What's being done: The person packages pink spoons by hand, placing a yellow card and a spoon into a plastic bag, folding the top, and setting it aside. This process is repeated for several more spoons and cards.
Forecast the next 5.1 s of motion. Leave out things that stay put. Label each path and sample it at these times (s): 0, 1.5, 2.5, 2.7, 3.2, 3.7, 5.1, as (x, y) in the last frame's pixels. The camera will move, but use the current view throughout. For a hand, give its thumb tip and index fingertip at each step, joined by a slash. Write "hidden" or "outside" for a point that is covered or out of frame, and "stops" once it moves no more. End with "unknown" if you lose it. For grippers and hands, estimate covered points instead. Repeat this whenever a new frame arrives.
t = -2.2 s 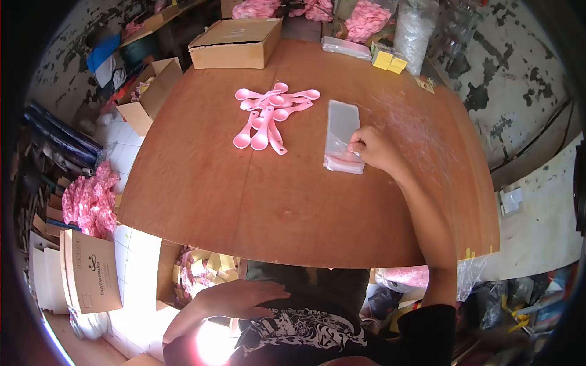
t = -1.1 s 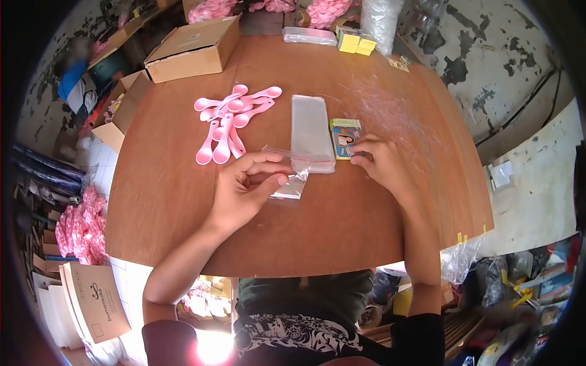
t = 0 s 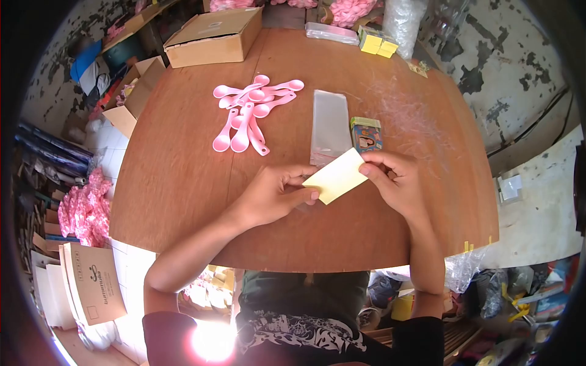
clear plastic bag: (307, 194) (263, 162) (280, 139) (303, 115) (310, 114) (305, 112) (323, 106)
yellow-backed printed card: (336, 176) (263, 179) (277, 154) (298, 129) (306, 127) (301, 126) (313, 123)
pink plastic spoon: hidden hidden (352, 72) (379, 63) (387, 63) (390, 68) (364, 72)
left hand: (317, 193)/(323, 172) (284, 159)/(280, 124) (298, 142)/(299, 103) (321, 117)/(325, 69) (329, 120)/(338, 69) (328, 119)/(333, 69) (338, 122)/(349, 59)
right hand: (360, 163)/(361, 160) (283, 120)/(271, 114) (368, 69)/(364, 56) (400, 53)/(396, 40) (409, 48)/(404, 34) (408, 47)/(402, 36) (381, 47)/(384, 43)

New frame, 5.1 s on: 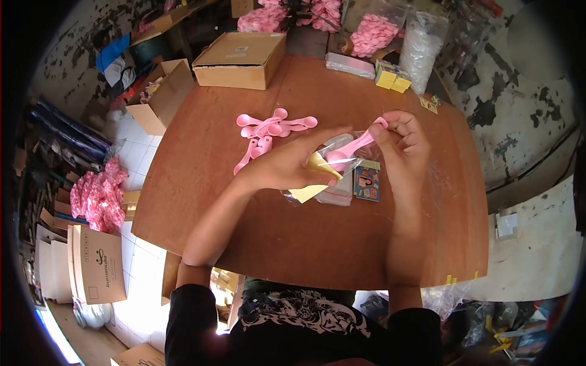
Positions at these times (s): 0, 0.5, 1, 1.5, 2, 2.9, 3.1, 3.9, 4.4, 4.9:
clear plastic bag: (322, 167) (324, 164) (343, 175) (345, 193) (365, 199) (350, 215) (351, 216) (354, 216) (353, 189) (345, 179)
yellow-backed printed card: (313, 179) (316, 180) (336, 191) (327, 212) (335, 213) (332, 230) (334, 231) (337, 233) (342, 202) (343, 189)
pink plastic spoon: (356, 145) (342, 155) (342, 167) (342, 182) (341, 199) hidden hidden hidden (344, 186) hidden
left hand: (333, 180)/(349, 126) (338, 182)/(345, 116) (350, 164)/(355, 139) (338, 184)/(348, 160) (343, 188)/(357, 167) (344, 205)/(361, 176) (344, 203)/(363, 176) (342, 209)/(362, 187) (347, 171)/(356, 150) (348, 167)/(345, 123)
right hand: (374, 124)/(378, 117) (356, 142)/(355, 140) (365, 147)/(366, 139) (361, 161)/(368, 161) (425, 164)/(424, 160) (374, 181)/(379, 178) (378, 182)/(381, 179) (379, 192)/(382, 188) (439, 164)/(433, 160) (362, 155)/(364, 153)

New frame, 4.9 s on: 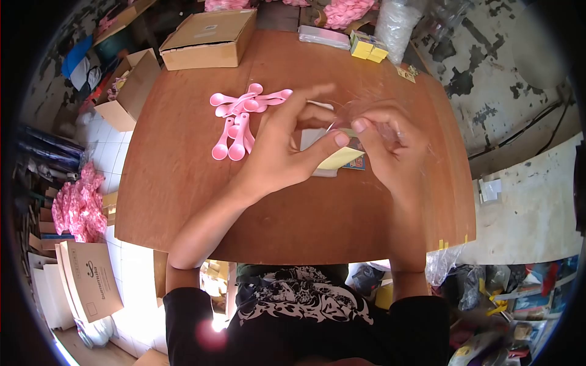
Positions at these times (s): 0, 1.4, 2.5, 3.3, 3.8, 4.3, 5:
clear plastic bag: (341, 146) (336, 163) (328, 159) hidden hidden hidden hidden
yellow-backed printed card: (339, 157) (336, 169) (325, 163) hidden hidden hidden hidden
left hand: (344, 134)/(336, 88) (328, 119)/(338, 118) (317, 142)/(320, 123) (192, 288)/(195, 269) (265, 319)/(279, 304) (301, 179)/(306, 166) (298, 175)/(301, 170)
right hand: (356, 121)/(358, 119) (368, 136)/(365, 127) (451, 357)/(442, 344) (336, 176)/(336, 170) (322, 163)/(326, 160) (332, 162)/(331, 162) (340, 170)/(340, 165)

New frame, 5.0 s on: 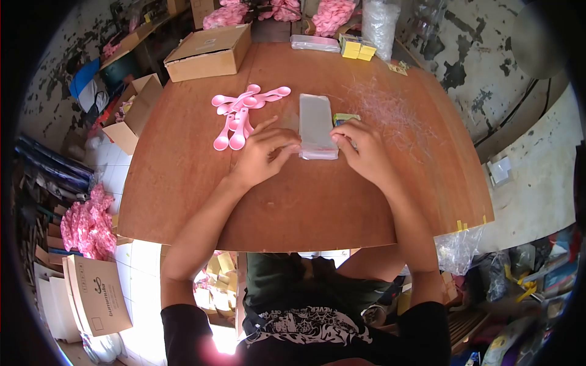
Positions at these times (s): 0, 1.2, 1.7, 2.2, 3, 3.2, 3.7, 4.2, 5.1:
clear plastic bag: (316, 124) (308, 169) (302, 180) (304, 174) (315, 161) (312, 180) (295, 186) (298, 182) (288, 178)
yellow-backed printed card: (346, 122) (329, 140) (316, 161) (322, 154) (311, 169) (302, 188) (276, 200) (279, 197) (284, 190)
pink plastic spoon: (274, 92) (274, 92) (274, 92) (274, 92) (274, 92) (274, 92) (274, 92) (268, 96) (323, 132)
left hand: (295, 147)/(297, 141) (309, 169)/(313, 153) (308, 173)/(313, 153) (323, 159)/(326, 148) (335, 147)/(335, 131) (345, 153)/(347, 135) (305, 192)/(317, 172) (306, 189)/(316, 170) (304, 175)/(308, 152)
right hand: (336, 137)/(336, 133) (352, 135)/(347, 131) (331, 150)/(331, 146) (343, 143)/(341, 138) (339, 156)/(331, 148) (334, 167)/(326, 160) (291, 95)/(287, 89) (284, 93)/(275, 92) (325, 124)/(334, 97)

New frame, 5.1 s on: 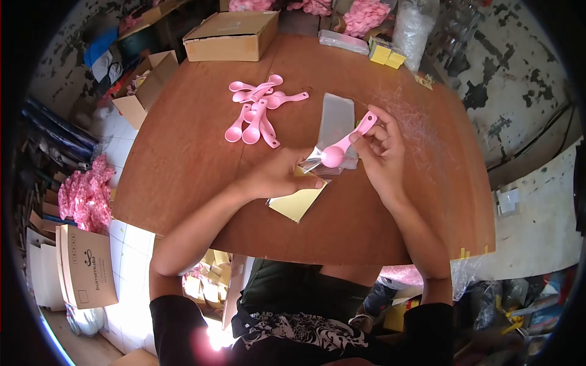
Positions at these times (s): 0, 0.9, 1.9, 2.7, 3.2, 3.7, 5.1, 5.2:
clear plastic bag: (304, 186) (360, 136) (314, 216) (322, 180) (330, 185) (328, 191) hidden hidden
yellow-backed printed card: (298, 199) hidden (294, 230) (317, 204) (328, 200) (325, 201) hidden hidden
pink plastic spoon: (348, 141) (358, 139) (323, 208) (326, 175) (336, 168) (335, 171) hidden hidden
clear plastic bag: hidden hidden hidden hidden hidden hidden (343, 133) (341, 173)
left hand: (323, 185)/(330, 160) (330, 166)/(321, 117) (330, 193)/(340, 184) (322, 152)/(323, 138) (321, 152)/(327, 145) (312, 160)/(325, 157) (311, 225)/(316, 208) (327, 176)/(332, 158)
right hand: (353, 134)/(368, 106) (379, 132)/(374, 120) (355, 172)/(356, 169) (340, 170)/(335, 160) (353, 160)/(349, 153) (354, 166)/(347, 162) (349, 154)/(350, 151) (347, 182)/(348, 176)

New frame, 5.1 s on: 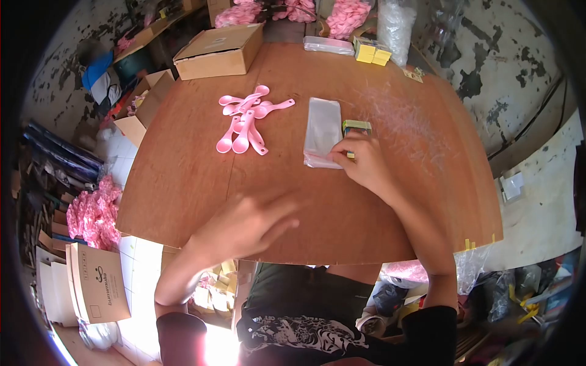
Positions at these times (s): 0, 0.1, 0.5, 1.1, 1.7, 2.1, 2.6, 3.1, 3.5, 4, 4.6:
clear plastic bag: (323, 134) (321, 172) (294, 174) (290, 168) (296, 192) (303, 196) (310, 191) (317, 178) (308, 189) (301, 202) (295, 210)
yellow-backed printed card: (356, 131) (356, 131) (357, 138) (361, 131) (330, 162) (331, 166) (336, 167) (321, 182) (314, 187) (307, 197) (286, 215)
left hand: (293, 224)/(297, 207) (305, 176)/(308, 158) (299, 167)/(300, 159) (295, 153)/(297, 155) (309, 173)/(310, 173) (323, 177)/(322, 171) (333, 174)/(330, 166) (337, 164)/(334, 157) (337, 168)/(336, 157) (328, 171)/(328, 165) (323, 180)/(327, 172)
right hand: (332, 153)/(333, 150) (328, 180)/(329, 174) (361, 157)/(360, 145) (371, 139)/(373, 135) (352, 148)/(354, 146) (354, 153)/(352, 149) (358, 149)/(356, 148) (348, 166)/(338, 158) (346, 176)/(334, 164) (327, 176)/(325, 173) (318, 201)/(312, 195)

